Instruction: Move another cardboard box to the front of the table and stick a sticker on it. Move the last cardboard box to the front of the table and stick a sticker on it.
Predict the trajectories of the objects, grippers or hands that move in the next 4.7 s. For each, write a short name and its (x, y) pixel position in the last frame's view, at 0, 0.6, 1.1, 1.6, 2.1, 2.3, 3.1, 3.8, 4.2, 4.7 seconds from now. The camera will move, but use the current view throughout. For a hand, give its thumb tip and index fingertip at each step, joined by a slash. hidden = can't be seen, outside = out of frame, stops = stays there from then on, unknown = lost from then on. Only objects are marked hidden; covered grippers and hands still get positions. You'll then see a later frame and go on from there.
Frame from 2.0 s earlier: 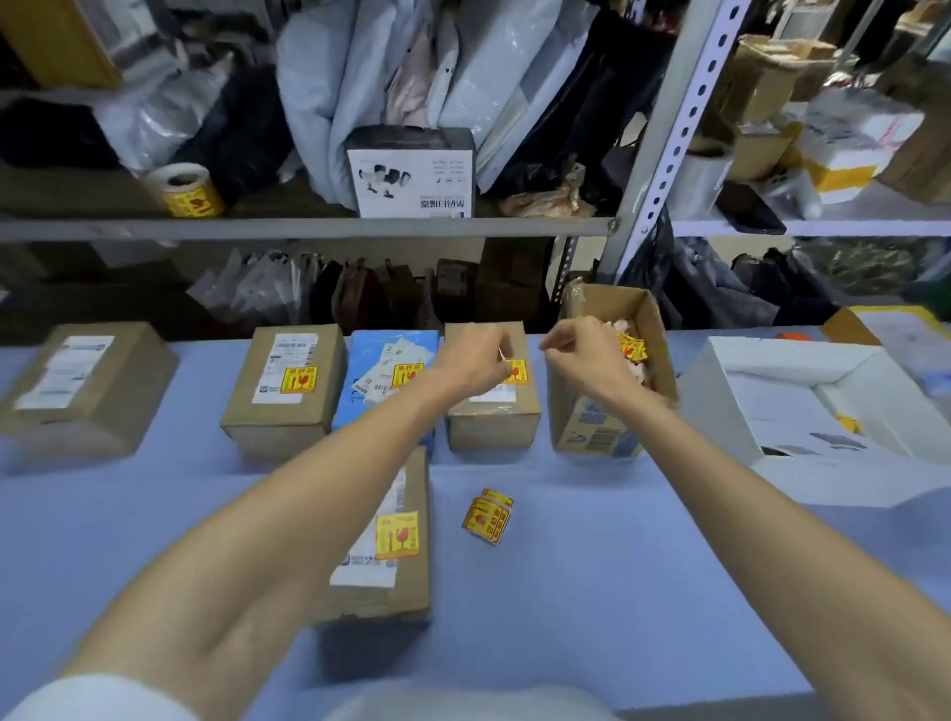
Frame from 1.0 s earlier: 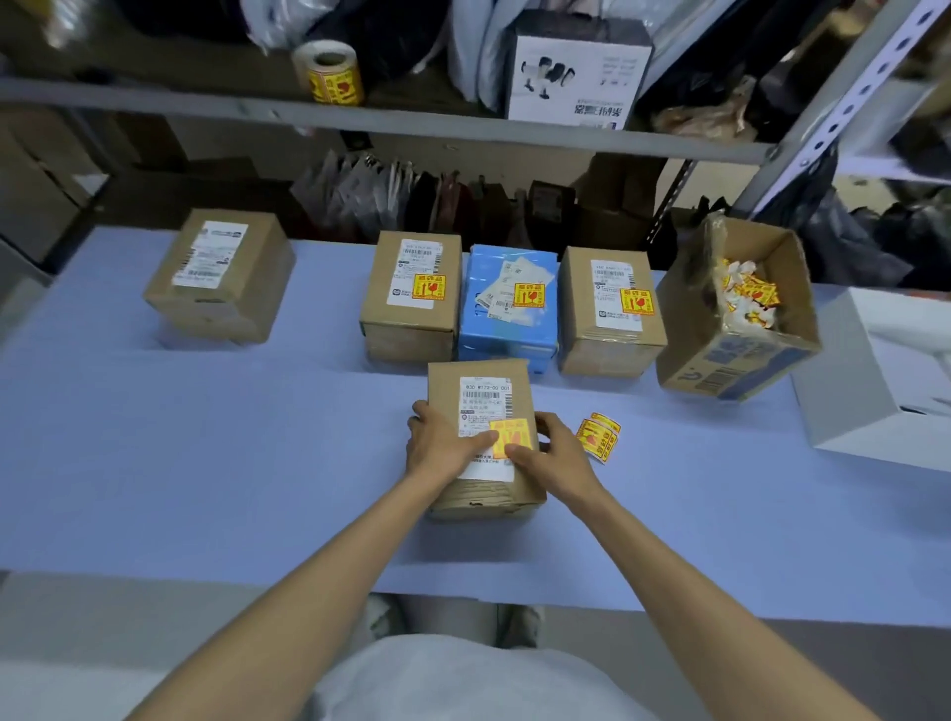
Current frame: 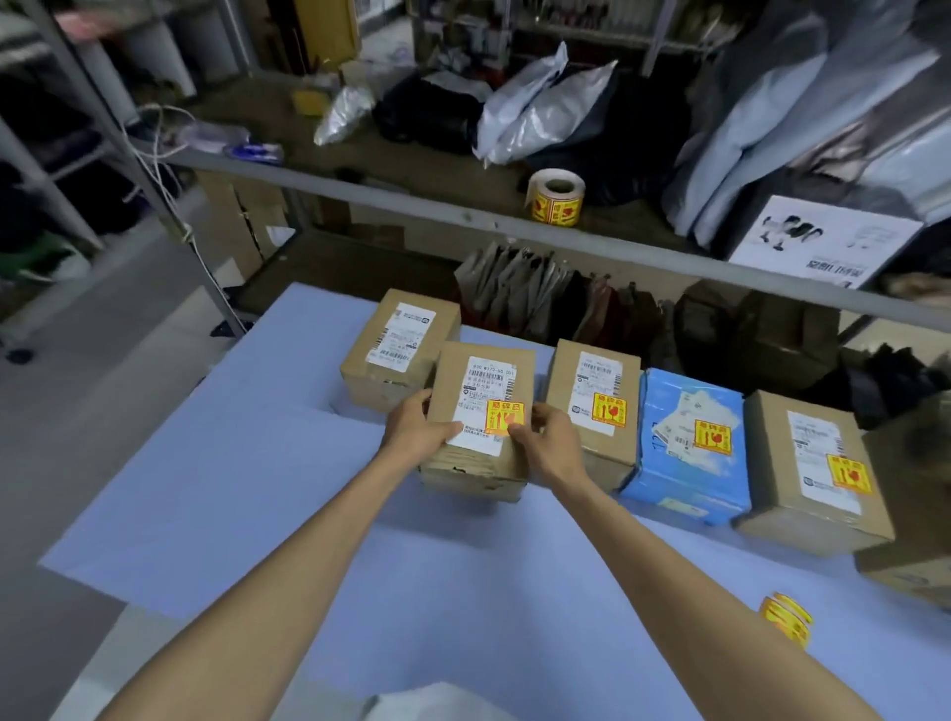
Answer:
brown cardboard box with shipping label: (480, 416) (500, 377) stops
brown cardboard box with shipping label: (400, 346) (400, 346) (400, 346) (406, 350) (372, 434) (374, 485) (674, 594) (701, 616) (704, 616) (709, 619)
left hand: (462, 425)/(442, 390) (477, 386)/(462, 354) (450, 357)/(445, 337) (404, 350)/(369, 335) (347, 424)/(324, 408) (348, 479)/(327, 451) (662, 591)/(628, 534) (694, 612)/(648, 551) (689, 615)/(652, 553) (689, 611)/(647, 543)
right hand: (510, 424)/(511, 410) (523, 391)/(526, 383) (534, 390)/(531, 381) (418, 367)/(434, 334) (377, 445)/(414, 411) (388, 503)/(419, 462) (708, 621)/(738, 560) (750, 655)/(769, 587) (745, 655)/(768, 592) (749, 650)/(777, 591)

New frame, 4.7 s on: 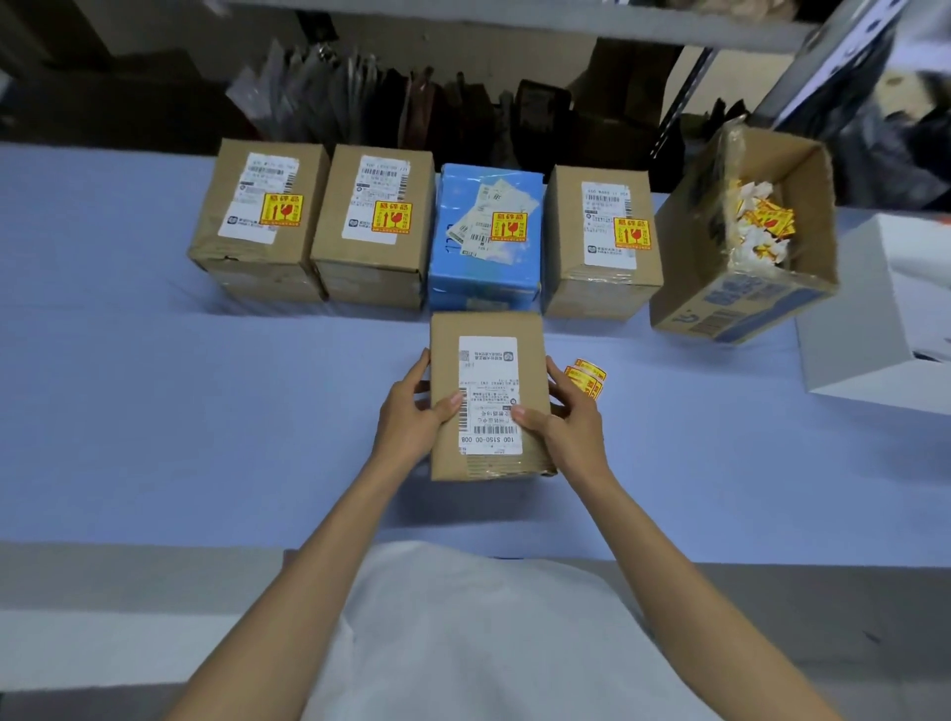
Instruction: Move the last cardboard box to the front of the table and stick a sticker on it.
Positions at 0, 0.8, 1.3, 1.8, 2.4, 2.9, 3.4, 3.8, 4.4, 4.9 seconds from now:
yellow and red fragile sticker: hidden (574, 386) (574, 392) (518, 328) (501, 352) (500, 357) (516, 358) (516, 360) (516, 347) (495, 346)
left hand: (461, 393)/(427, 344) (450, 373)/(430, 344) (447, 373)/(430, 344) (501, 308)/(499, 313) (484, 344)/(482, 337) (481, 348)/(481, 347) (486, 360)/(491, 363) (488, 360)/(491, 365) (489, 349)/(497, 351) (489, 343)/(499, 348)
right hand: (513, 410)/(546, 356) (567, 400)/(580, 387) (580, 410)/(582, 395) (538, 332)/(515, 316) (511, 348)/(522, 326) (514, 349)/(515, 342) (531, 341)/(520, 329) (531, 343)/(519, 330) (533, 335)/(538, 319) (507, 344)/(494, 340)

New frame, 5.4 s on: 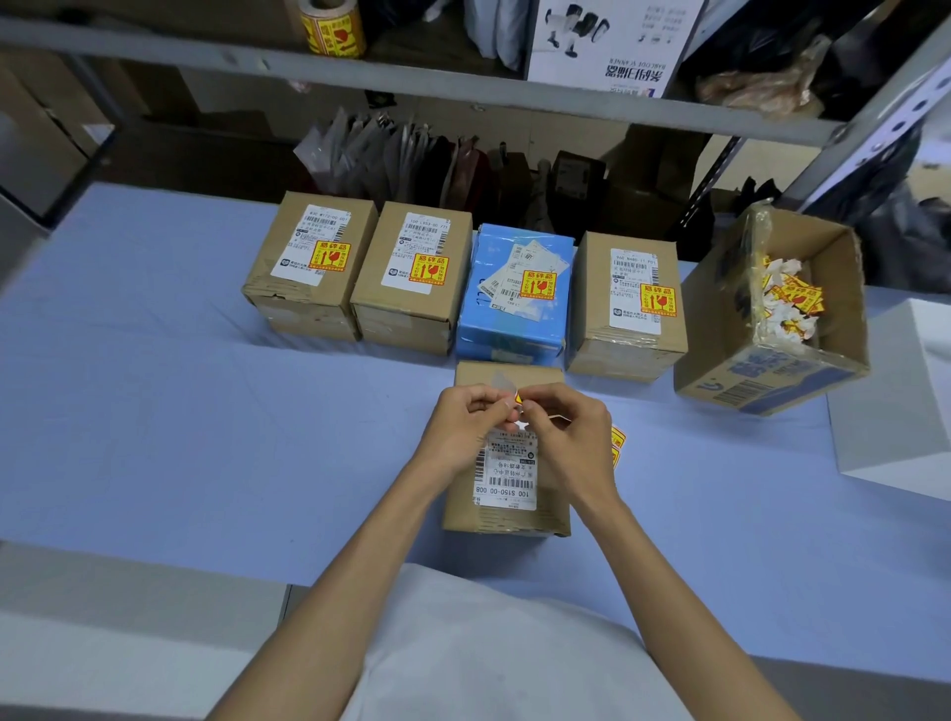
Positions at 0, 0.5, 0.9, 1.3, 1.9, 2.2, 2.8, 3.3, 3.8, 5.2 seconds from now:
white sticker backing paper: hidden hidden hidden hidden hidden hidden hidden (506, 401) (499, 405) (462, 404)
left hand: (511, 397)/(519, 401) (512, 400)/(519, 401) (516, 399)/(524, 403) (512, 402)/(518, 404) (512, 400)/(516, 404) (512, 400)/(516, 405) (509, 402)/(514, 406) (509, 391)/(502, 405) (504, 390)/(495, 402) (456, 383)/(484, 385)
right hand: (529, 403)/(517, 395) (524, 403)/(513, 394) (526, 401)/(513, 390) (523, 405)/(512, 395) (524, 404)/(511, 396) (521, 400)/(511, 396) (532, 395)/(524, 404) (538, 397)/(526, 404) (509, 414)/(514, 410) (528, 411)/(528, 415)

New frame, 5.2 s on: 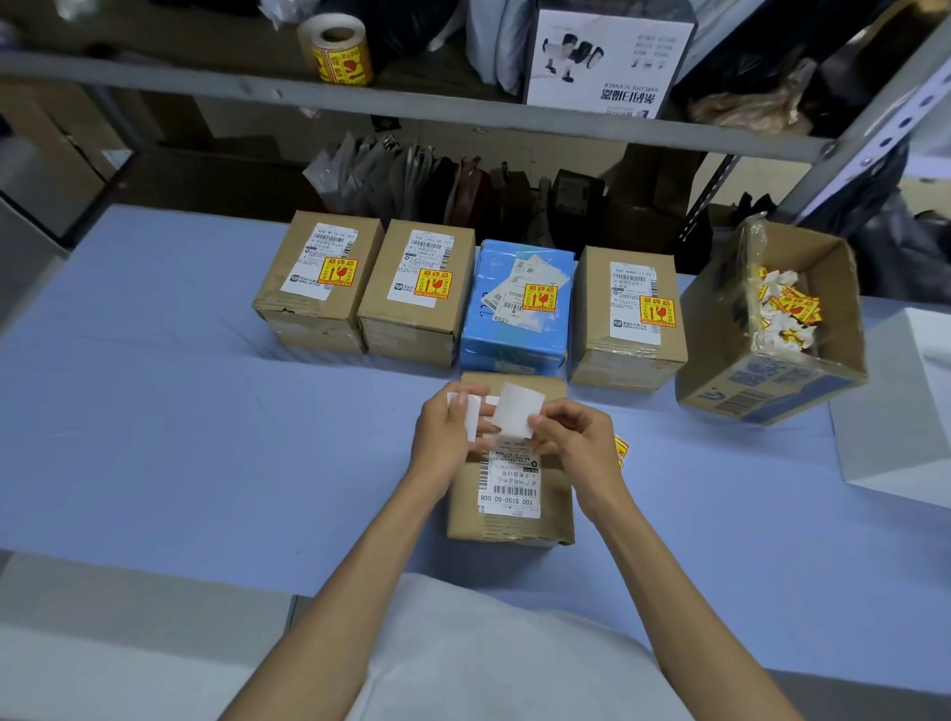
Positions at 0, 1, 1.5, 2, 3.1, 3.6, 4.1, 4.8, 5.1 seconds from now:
yellow and red fragile sticker: (519, 409) (522, 396) (509, 403) (522, 424) (543, 450) (541, 458) stops
white sticker backing paper: (467, 413) hidden hidden hidden (490, 448) (493, 449) (497, 450) (484, 444) (496, 442)
left hand: (460, 393)/(488, 394) (520, 391)/(522, 406) (501, 403)/(512, 401) (520, 416)/(520, 423) (519, 441)/(503, 431) (514, 445)/(502, 438) (514, 457)/(503, 442) (519, 465)/(513, 448) (532, 466)/(515, 444)
right hand: (531, 420)/(531, 423) (524, 403)/(521, 409) (529, 409)/(526, 392) (536, 416)/(538, 414) (558, 446)/(565, 437) (555, 451)/(574, 434) (556, 457)/(564, 444) (553, 453)/(547, 438) (523, 471)/(530, 440)

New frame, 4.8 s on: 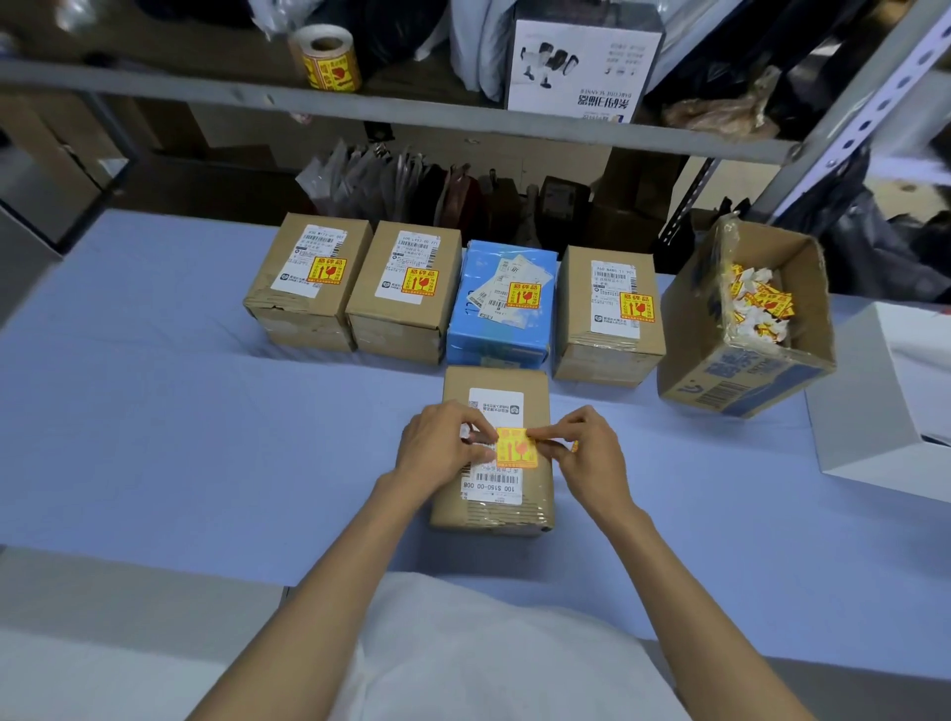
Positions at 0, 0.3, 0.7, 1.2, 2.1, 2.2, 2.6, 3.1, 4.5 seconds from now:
white sticker backing paper: (467, 433) (478, 430) (489, 404) (504, 369) (528, 333) (530, 338) (534, 342) (565, 353) hidden
left hand: (500, 452)/(495, 436) (513, 452)/(496, 432) (512, 429)/(486, 424) (497, 375)/(520, 363) (530, 330)/(535, 337) (530, 335)/(537, 341) (529, 334)/(538, 341) (560, 351)/(547, 335) (559, 352)/(557, 336)
right hand: (534, 442)/(528, 427) (505, 458)/(512, 429) (511, 447)/(521, 426) (507, 368)/(509, 354) (530, 338)/(530, 324) (533, 344)/(532, 326) (544, 340)/(537, 328) (568, 352)/(570, 344) (639, 352)/(621, 328)

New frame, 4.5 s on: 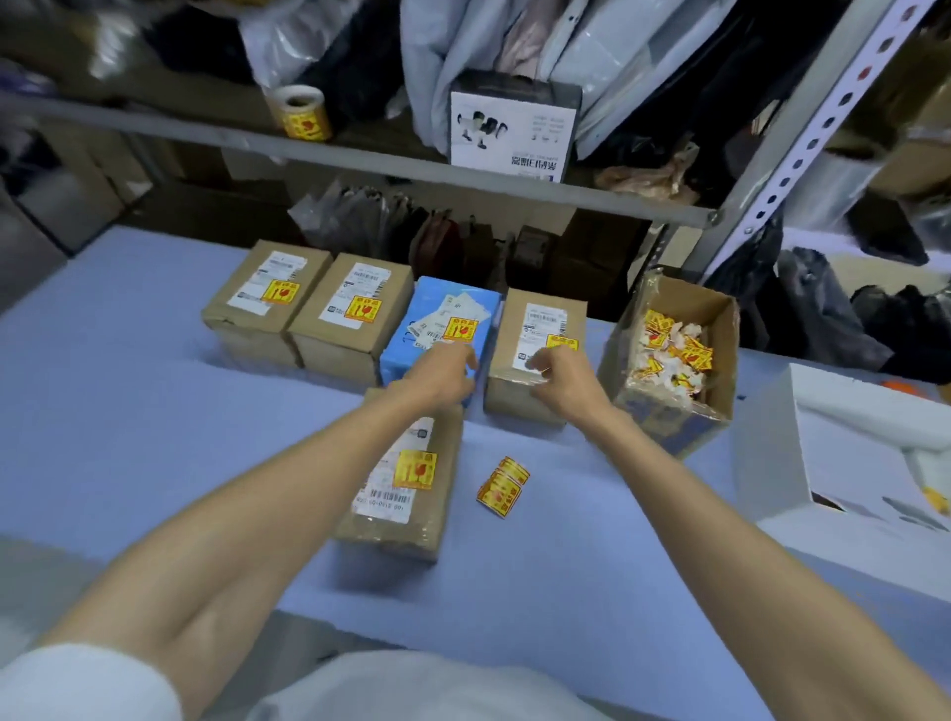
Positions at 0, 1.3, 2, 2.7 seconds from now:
brown cardboard box with shipping label: (401, 473) (135, 442) (107, 304) (156, 271)
yellow and red fragile sticker: (416, 468) (148, 425) (119, 291) (160, 263)
left hand: (466, 383)/(470, 368) (99, 457)/(83, 435) (73, 310)/(68, 288) (124, 283)/(121, 255)
right hand: (540, 389)/(530, 365) (162, 441)/(188, 430) (129, 303)/(137, 309) (162, 285)/(186, 275)

